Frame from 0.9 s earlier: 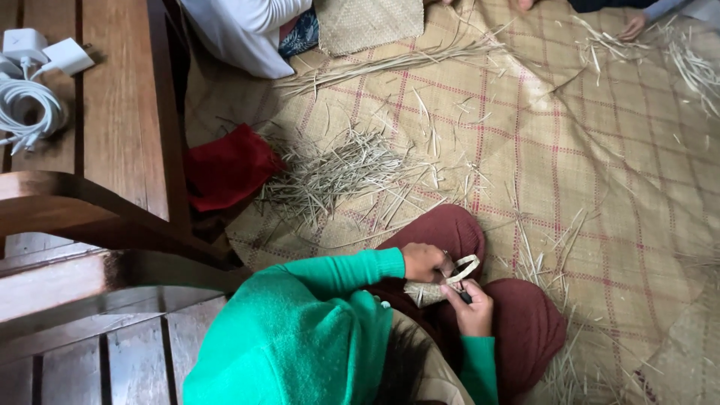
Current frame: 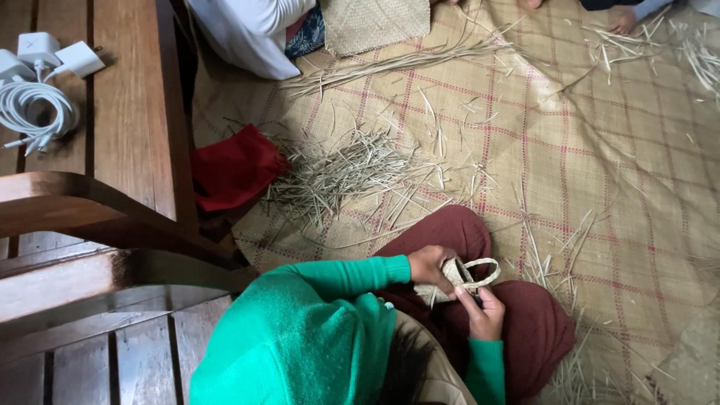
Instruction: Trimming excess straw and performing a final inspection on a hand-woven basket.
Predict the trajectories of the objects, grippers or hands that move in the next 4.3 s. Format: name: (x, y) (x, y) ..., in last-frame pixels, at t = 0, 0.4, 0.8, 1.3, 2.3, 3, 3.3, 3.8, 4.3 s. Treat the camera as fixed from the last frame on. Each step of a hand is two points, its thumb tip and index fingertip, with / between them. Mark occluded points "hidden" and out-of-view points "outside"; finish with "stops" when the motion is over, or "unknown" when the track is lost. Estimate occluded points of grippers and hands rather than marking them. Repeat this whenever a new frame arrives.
small woven straw basket with handle: (448, 281) (448, 275) (460, 300) (453, 304) (520, 258) (519, 273) (496, 276) (457, 241) (436, 258)
small black-handled knife: (475, 297) (475, 295) hidden hidden hidden hidden hidden hidden outside
left hand: (448, 297)/(454, 273) (446, 291)/(457, 267) (450, 320)/(458, 289) (443, 322)/(459, 298) (500, 262)/(527, 239) (482, 302)/(516, 263) (486, 290)/(501, 267) (461, 265)/(463, 257) (443, 237)/(439, 232)
right hand: (461, 291)/(459, 286) (458, 291)/(460, 280) (473, 296)/(475, 286) (471, 303)/(473, 300) (549, 302)/(543, 301) (524, 281)/(525, 283) (493, 285)/(499, 283) (546, 303)/(543, 297) outside

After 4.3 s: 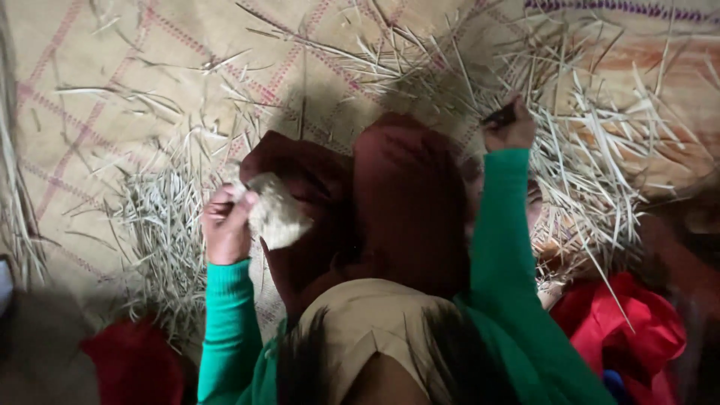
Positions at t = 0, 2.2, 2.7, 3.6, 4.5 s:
small woven straw basket with handle: (274, 211) (332, 215) (301, 179) (310, 144) (336, 148)
small black-handled knife: (498, 116) (306, 124) (306, 124) (306, 124) hidden
left hand: (251, 194)/(243, 196) (328, 182)/(322, 190) (277, 159)/(278, 156) (255, 151)/(252, 135) (303, 168)/(293, 150)
right hand: (527, 96)/(513, 104) (587, 147)/(598, 124) (458, 86)/(462, 75) (308, 165)/(310, 123) (363, 107)/(329, 132)

